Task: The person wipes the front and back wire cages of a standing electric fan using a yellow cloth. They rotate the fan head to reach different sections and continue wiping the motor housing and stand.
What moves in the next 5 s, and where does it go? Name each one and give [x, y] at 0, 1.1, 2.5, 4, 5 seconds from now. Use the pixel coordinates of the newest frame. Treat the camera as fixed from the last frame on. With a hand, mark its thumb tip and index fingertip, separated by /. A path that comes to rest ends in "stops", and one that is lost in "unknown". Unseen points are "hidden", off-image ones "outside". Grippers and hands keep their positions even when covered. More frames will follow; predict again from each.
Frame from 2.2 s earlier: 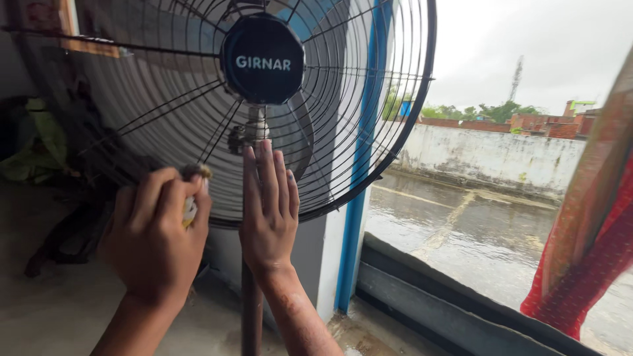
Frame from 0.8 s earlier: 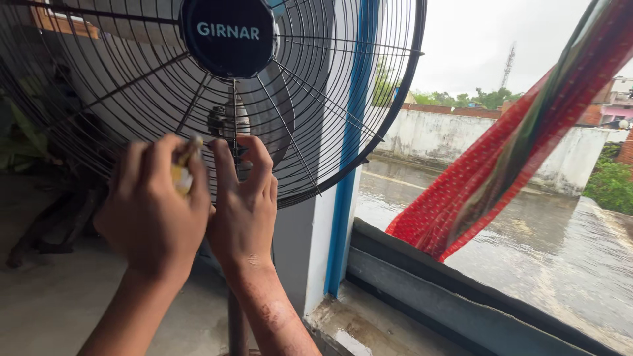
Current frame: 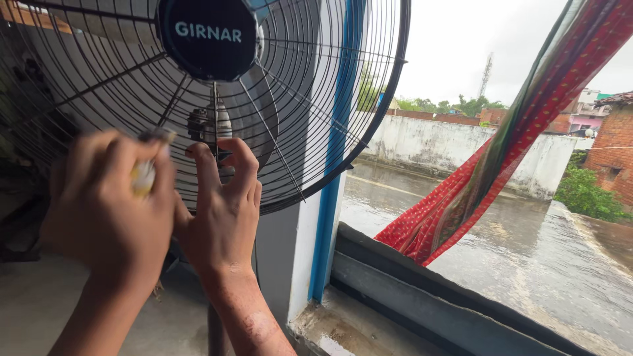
yellow cloth: [144, 172] [143, 149] [98, 233] [134, 231] [171, 247]
black standing fan with wire cage: [209, 36] [204, 35] [188, 49] [184, 88] [185, 74]
left hand: [158, 151]/[151, 163] [159, 125]/[156, 116] [112, 204]/[104, 202] [86, 195]/[96, 195] [156, 227]/[153, 231]
right hand: [168, 193]/[200, 146] [171, 192]/[199, 147] [154, 192]/[189, 147] [141, 191]/[193, 140] [153, 197]/[172, 146]

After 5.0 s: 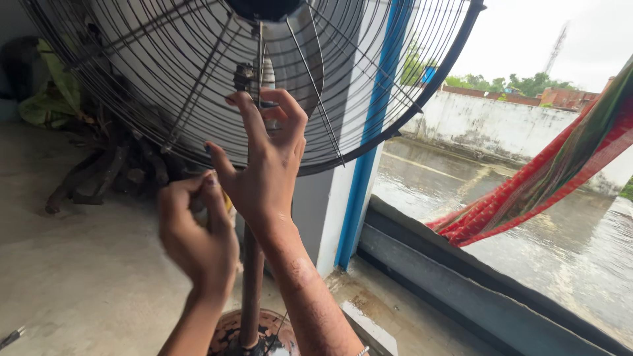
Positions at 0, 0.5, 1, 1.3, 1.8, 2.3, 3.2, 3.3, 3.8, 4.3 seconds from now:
yellow cloth: [224, 202] [199, 21] outside outside [158, 7] [228, 2] [195, 33] [200, 29] [230, 16] [260, 11]
black standing fan with wire cage: [261, 14] outside outside outside outside outside outside outside outside outside
left hand: [212, 181]/[208, 185] [211, 1]/outside outside outside [171, 25]/outside [231, 19]/outside [193, 24]/[171, 6] [203, 30]/[182, 15] [220, 13]/[199, 10] outside
right hand: [211, 151]/[232, 99] [246, 107]/[244, 96] [235, 83]/[260, 38] [198, 34]/outside [182, 44]/outside [239, 31]/outside [232, 66]/outside [232, 61]/outside [231, 55]/outside [234, 20]/outside

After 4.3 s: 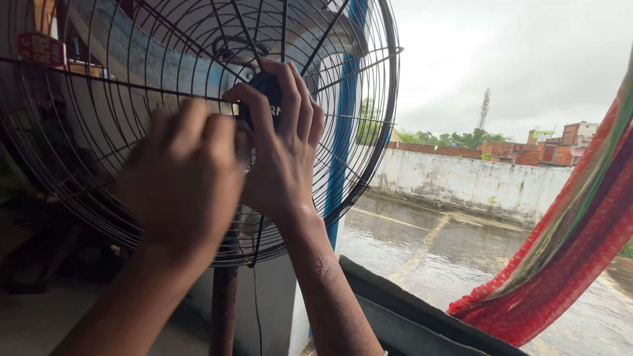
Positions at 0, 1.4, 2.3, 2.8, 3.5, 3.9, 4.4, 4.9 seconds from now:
yellow cloth: [240, 146] [92, 197] [72, 200] [46, 216] [41, 257] outside outside outside
black standing fan with wire cage: [261, 105] [251, 109] [245, 106] [250, 110] [268, 102] [278, 103] stops
left hand: [226, 131]/[216, 135] [112, 179]/[92, 184] [94, 184]/[79, 181] [66, 197]/[54, 199] [26, 219]/[67, 211] outside outside [6, 177]/outside
right hand: [218, 146]/[239, 93] [175, 214]/[216, 156] [167, 216]/[212, 152] [169, 215]/[214, 157] [130, 208]/[61, 226] [172, 206]/[132, 215] [168, 206]/[126, 221] [169, 209]/[133, 218]

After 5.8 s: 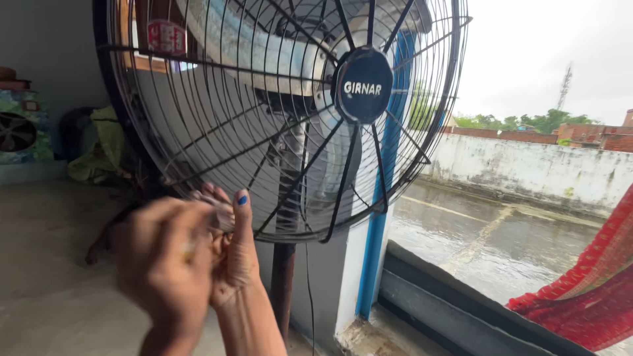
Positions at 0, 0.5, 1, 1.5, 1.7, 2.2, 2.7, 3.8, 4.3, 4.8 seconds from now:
yellow cloth: [203, 237] [207, 257] [171, 170] [236, 31] [292, 46] [193, 46] [194, 47] outside outside outside
black standing fan with wire cage: [356, 87] [357, 86] [370, 79] [373, 72] [358, 78] [332, 76] [328, 76] [330, 84] [323, 73] [323, 69]
left hand: [205, 222]/[202, 208] [226, 234]/[221, 223] [167, 112]/[162, 115] [260, 44]/outside [314, 63]/[300, 3] [198, 67]/[180, 24] [197, 65]/[178, 24] outside outside outside
right hand: [248, 195]/[214, 193] [242, 202]/[207, 199] [260, 179]/[249, 177] [260, 101]/[317, 2] [278, 95]/[312, 18] [263, 101]/[283, 18] [265, 108]/[279, 16] outside outside outside

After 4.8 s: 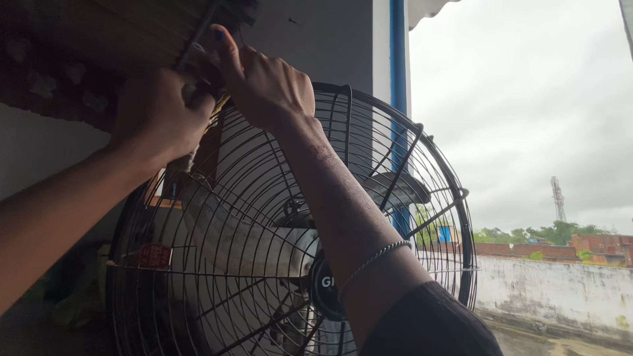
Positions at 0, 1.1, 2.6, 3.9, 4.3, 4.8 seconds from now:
yellow cloth: [200, 111] [234, 70] [129, 181] [363, 72] [241, 78] [338, 86]
black standing fan with wire cage: [326, 281] [321, 278] [340, 265] [338, 283] [331, 284] [318, 290]
left hand: [212, 98]/[204, 105] [254, 57]/[252, 52] [120, 173]/[133, 179] [355, 64]/[344, 78] [244, 70]/[238, 78] [345, 69]/[333, 72]
right hand: [229, 49]/[240, 83] [268, 53]/[285, 87] [174, 127]/[204, 146] [382, 75]/[374, 96] [372, 75]/[366, 97] [362, 80]/[362, 88]

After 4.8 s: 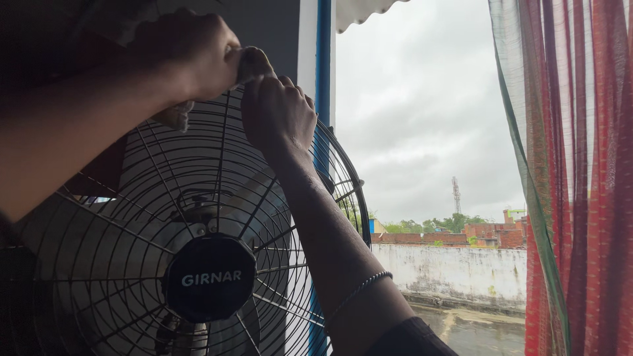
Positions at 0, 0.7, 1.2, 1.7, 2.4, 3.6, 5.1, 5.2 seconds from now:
yellow cloth: [235, 73] [224, 64] [167, 133] [208, 67] [144, 80] [287, 112] [376, 244] [395, 255]
black standing fan with wire cage: [210, 278] [208, 268] [219, 266] [217, 274] [156, 266] [173, 272] [254, 278] [254, 278]
left hand: [241, 57]/[231, 58] [223, 58]/[218, 43] [201, 178]/[221, 163] [199, 90]/[213, 73] [129, 102]/[153, 88] [294, 116]/[288, 91] [380, 136]/[405, 169] [384, 104]/[394, 142]
right hand: [257, 70]/[263, 78] [243, 70]/[256, 66] [253, 76]/[261, 78] [247, 84]/[259, 84] [288, 163]/[314, 138] [351, 156]/[334, 144] [387, 223]/[426, 170] [400, 223]/[442, 173]

